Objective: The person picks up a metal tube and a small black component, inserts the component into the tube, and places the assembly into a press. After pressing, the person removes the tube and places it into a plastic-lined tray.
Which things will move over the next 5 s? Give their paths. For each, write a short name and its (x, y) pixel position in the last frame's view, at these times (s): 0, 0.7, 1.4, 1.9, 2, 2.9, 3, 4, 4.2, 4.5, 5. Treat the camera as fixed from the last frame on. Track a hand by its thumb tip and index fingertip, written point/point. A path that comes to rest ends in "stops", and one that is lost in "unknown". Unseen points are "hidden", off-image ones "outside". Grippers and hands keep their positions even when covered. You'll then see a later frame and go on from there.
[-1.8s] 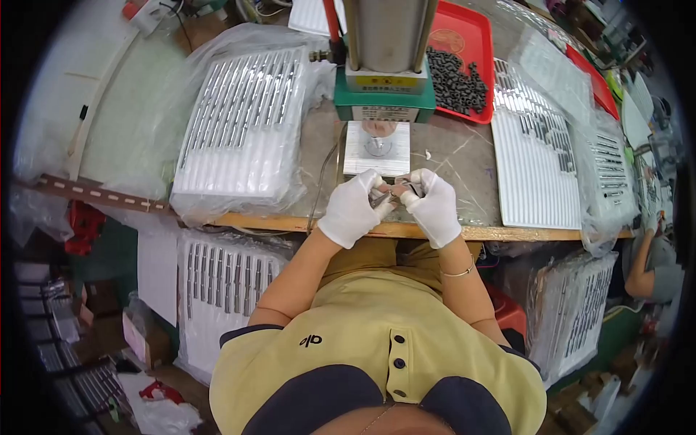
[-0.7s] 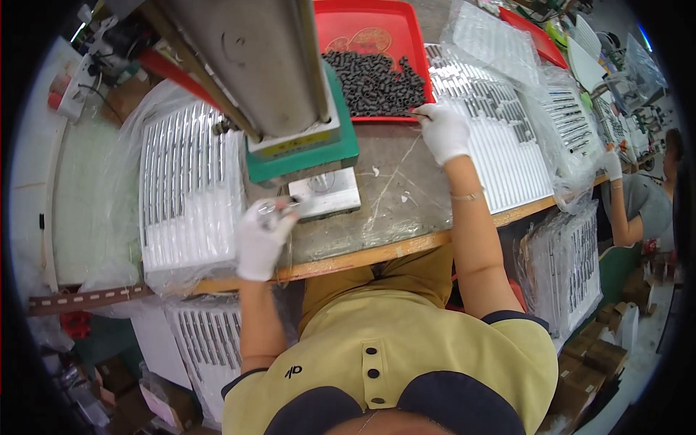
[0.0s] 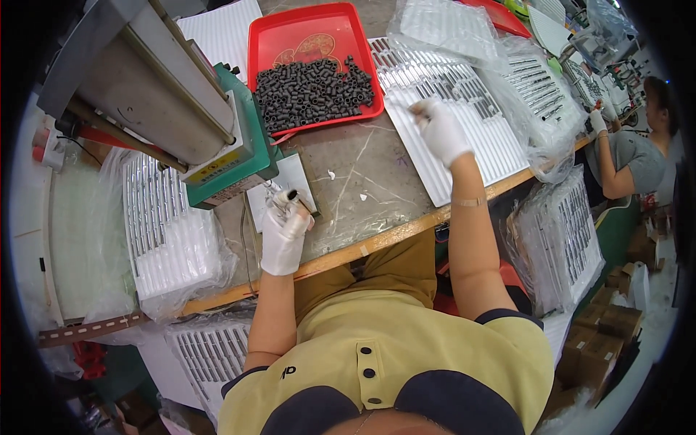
metal tweezers: (413, 109) (397, 132) (322, 201) (292, 186) (296, 190) (329, 216) (379, 169) (368, 122) (328, 191) (345, 205) (372, 166)
bunch of shiny metal tubes: (280, 206) (283, 210) (260, 215) (234, 211) (243, 219) (242, 237) (170, 235) (275, 216) (292, 213) (311, 218) (271, 222)
shiny metal tube: (293, 198) (306, 202) (296, 213) (279, 183) (269, 193) stops
shiny metal tube: hidden hidden hidden hidden hidden hidden hidden (285, 207) (303, 204) (324, 213) (287, 217)
small black component: hidden hidden hidden hidden hidden hidden hidden hidden (311, 198) (330, 210) hidden
slim metal sleeve: hidden (395, 124) (313, 200) hidden hidden hidden hidden hidden hidden hidden hidden
left hand: (317, 213)/(306, 198) (312, 212)/(305, 199) (291, 209)/(276, 201) (239, 210)/(245, 209) (251, 223)/(258, 220) (251, 243)/(239, 229) (177, 233)/(170, 234) (291, 218)/(281, 207) (314, 214)/(303, 202) (326, 222)/(317, 211) (299, 228)/(292, 216)
right hand: (419, 117)/(417, 109) (397, 139)/(396, 134) (307, 212)/(310, 194) (285, 200)/(293, 180) (294, 202)/(302, 169) (336, 215)/(339, 206) (372, 171)/(375, 166) (367, 129)/(368, 127) (347, 192)/(347, 187) (361, 204)/(362, 200) (430, 100)/(438, 100)

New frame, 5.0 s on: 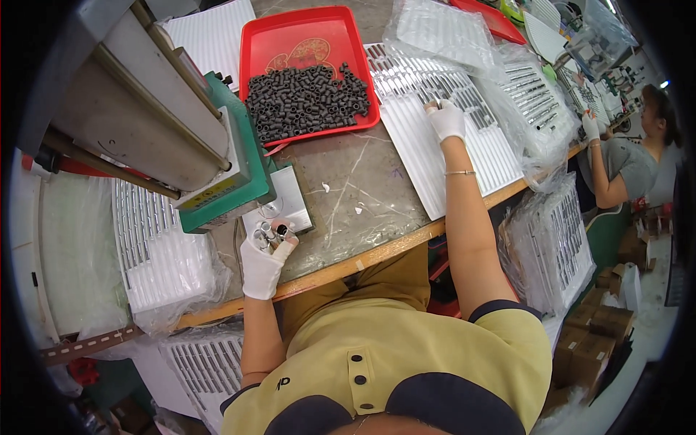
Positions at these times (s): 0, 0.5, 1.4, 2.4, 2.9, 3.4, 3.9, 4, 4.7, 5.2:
metal tweezers: (369, 178) (395, 142) (305, 195) (316, 238) (387, 143) (368, 111) (381, 135) (363, 162) (318, 230) (319, 231)
bunch of shiny metal tubes: (265, 235) (281, 235) (265, 206) (286, 253) (246, 251) (210, 248) (248, 241) (255, 245) (287, 239) (308, 266)
shiny metal tube: (282, 231) (296, 226) (292, 195) (264, 205) stops
shiny metal tube: hidden hidden hidden hidden (142, 251) (223, 236) (263, 230) (273, 231) (303, 230) (293, 226)
slim metal sleeve: (437, 101) (397, 132) hidden hidden hidden hidden hidden hidden hidden hidden
left hand: (295, 241)/(287, 228) (304, 237)/(291, 228) (279, 210)/(261, 193) (306, 255)/(291, 255) (151, 256)/(137, 256) (223, 241)/(211, 235) (258, 242)/(243, 240) (266, 244)/(251, 241) (299, 240)/(289, 233) (293, 249)/(290, 249)
right hand: (427, 108)/(435, 107) (407, 135)/(398, 133) (296, 209)/(298, 191) (303, 249)/(300, 238) (389, 150)/(390, 142) (371, 113)/(374, 112) (387, 138)/(383, 133) (370, 170)/(362, 162) (331, 232)/(324, 228) (320, 229)/(316, 224)

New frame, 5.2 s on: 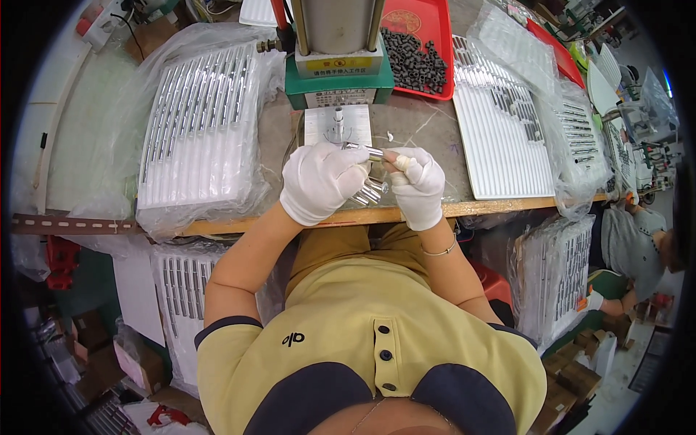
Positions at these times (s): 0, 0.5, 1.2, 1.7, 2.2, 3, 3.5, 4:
metal tweezers: (381, 167) (384, 167) hidden hidden (419, 158) (374, 166) (382, 156) (398, 180)
bunch of shiny metal tubes: (370, 190) (345, 170) (356, 172) (352, 167) (351, 171) (331, 169) (290, 142) (337, 205)
shiny metal tube: (363, 151) (366, 169) (366, 191) (351, 195) (379, 174) (356, 170) (334, 197) hidden
slim metal sleeve: hidden hidden hidden hidden (427, 143) (366, 162) (376, 148) (398, 178)
left hand: (359, 171)/(360, 168) (357, 182)/(359, 162) (355, 192)/(382, 194) (330, 193)/(353, 201) (382, 188)/(376, 172) (366, 180)/(349, 165) (311, 147)/(306, 138) (332, 199)/(337, 198)
right hand: (384, 165)/(387, 156) (396, 172)/(395, 165) (538, 132)/(548, 136) (532, 138)/(536, 142) (420, 160)/(416, 164) (360, 177)/(368, 165) (373, 158)/(372, 152) (391, 184)/(390, 180)

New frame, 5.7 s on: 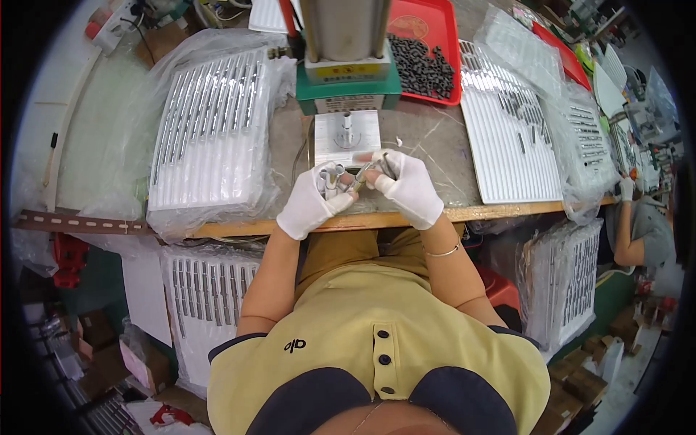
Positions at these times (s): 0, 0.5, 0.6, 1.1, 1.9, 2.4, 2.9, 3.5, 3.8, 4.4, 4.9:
metal tweezers: (384, 166) (408, 174) (439, 167) (447, 95) (419, 169) (460, 154) (491, 144) (396, 180) (397, 152) (360, 140) (391, 194)
bunch of shiny metal tubes: (331, 179) (282, 174) (215, 157) (268, 162) (367, 176) (357, 177) (343, 180) (348, 185) (323, 151) (307, 151) (363, 205)
shiny metal tube: (362, 175) (351, 132) (351, 132) (351, 132) (351, 132) (351, 132) (351, 132) (351, 132) hidden hidden hidden
shiny metal tube: hidden hidden hidden (173, 150) (394, 171) (391, 178) (377, 182) (374, 181) (386, 147) (353, 135) (346, 135)
slim metal sleeve: hidden hidden hidden hidden hidden hidden (489, 136) (385, 177) hidden hidden hidden
left hand: (353, 194)/(345, 179) (296, 174)/(283, 161) (239, 154)/(221, 147) (187, 159)/(179, 155) (391, 183)/(383, 170) (390, 190)/(387, 176) (376, 187)/(371, 174) (380, 194)/(367, 180) (357, 151)/(340, 136) (324, 161)/(317, 150) (373, 213)/(358, 210)
right hand: (363, 176)/(359, 159) (411, 181)/(411, 174) (442, 168)/(440, 167) (454, 96)/(455, 93) (434, 174)/(432, 172) (522, 141)/(528, 141) (492, 146)/(492, 140) (379, 192)/(383, 180) (380, 162)/(387, 151) (353, 146)/(360, 131) (379, 195)/(381, 195)

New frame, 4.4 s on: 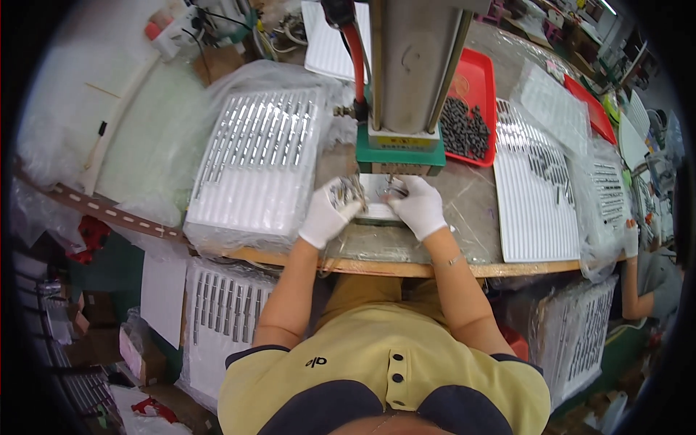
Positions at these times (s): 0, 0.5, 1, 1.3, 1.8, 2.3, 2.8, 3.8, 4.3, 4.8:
metal tweezers: (396, 190) (419, 244) hidden hidden hidden hidden hidden hidden hidden (454, 212)
bunch of shiny metal tubes: (346, 194) (391, 250) (264, 328) (266, 352) (272, 352) (242, 346) (249, 346) (249, 346) hidden hidden
left hand: (362, 207)/(356, 195) (400, 260)/(388, 255) (276, 340)/(269, 328) (271, 369)/(261, 363) (280, 367)/(263, 360) (242, 351)/(232, 350) (231, 358)/(219, 352) (228, 353)/(217, 346) (239, 319)/(223, 310) (196, 194)/(188, 197)
right hand: (389, 196)/(397, 181) (408, 244)/(410, 244) (426, 233)/(424, 235) (460, 207)/(455, 207) (462, 203)/(459, 204) (458, 205)/(455, 207) (457, 208)/(454, 210) (456, 211)/(452, 217) (453, 216)/(450, 213) (459, 218)/(456, 210)

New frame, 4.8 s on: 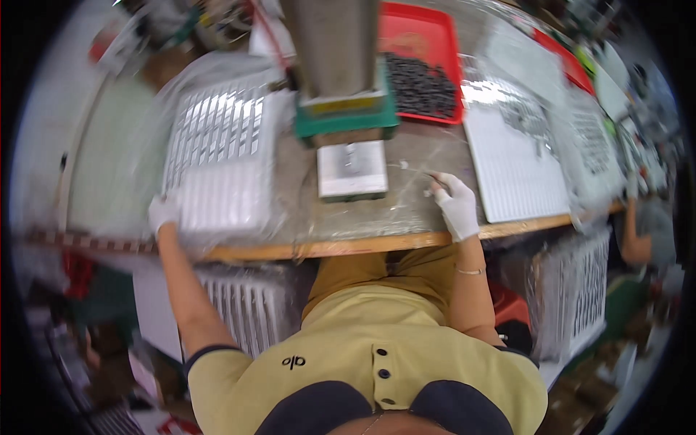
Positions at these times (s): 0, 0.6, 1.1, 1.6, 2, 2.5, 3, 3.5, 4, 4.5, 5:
metal tweezers: (435, 179) (447, 108) (452, 183) (474, 196) (476, 193) (510, 175) (536, 160) (427, 196) (370, 156) (392, 199) (416, 208)
shiny metal tube: hidden (252, 193) (434, 186) (455, 199) (464, 196) (453, 182) (424, 193) (404, 198) (361, 152) stops
small black component: hidden hidden (440, 181) (462, 195) (466, 193) (440, 182) (423, 192) hidden hidden hidden hidden
slim metal sleeve: hidden hidden hidden hidden hidden (552, 154) (540, 152) (415, 187) hidden hidden hidden
left hand: (171, 193)/(164, 197) (256, 202)/(254, 194) (419, 198)/(420, 185) (439, 205)/(439, 192) (446, 204)/(447, 191) (437, 190)/(436, 176) (419, 204)/(417, 189) (403, 208)/(398, 192) (334, 152)/(323, 144) (367, 214)/(367, 206) (299, 197)/(291, 185)
right hand: (441, 185)/(437, 177) (456, 116)/(450, 110) (464, 192)/(460, 186) (482, 201)/(479, 195) (492, 196)/(488, 192) (545, 157)/(549, 161) (533, 163)/(529, 158) (413, 201)/(418, 192) (362, 164)/(367, 152) (380, 202)/(374, 185) (412, 210)/(414, 203)

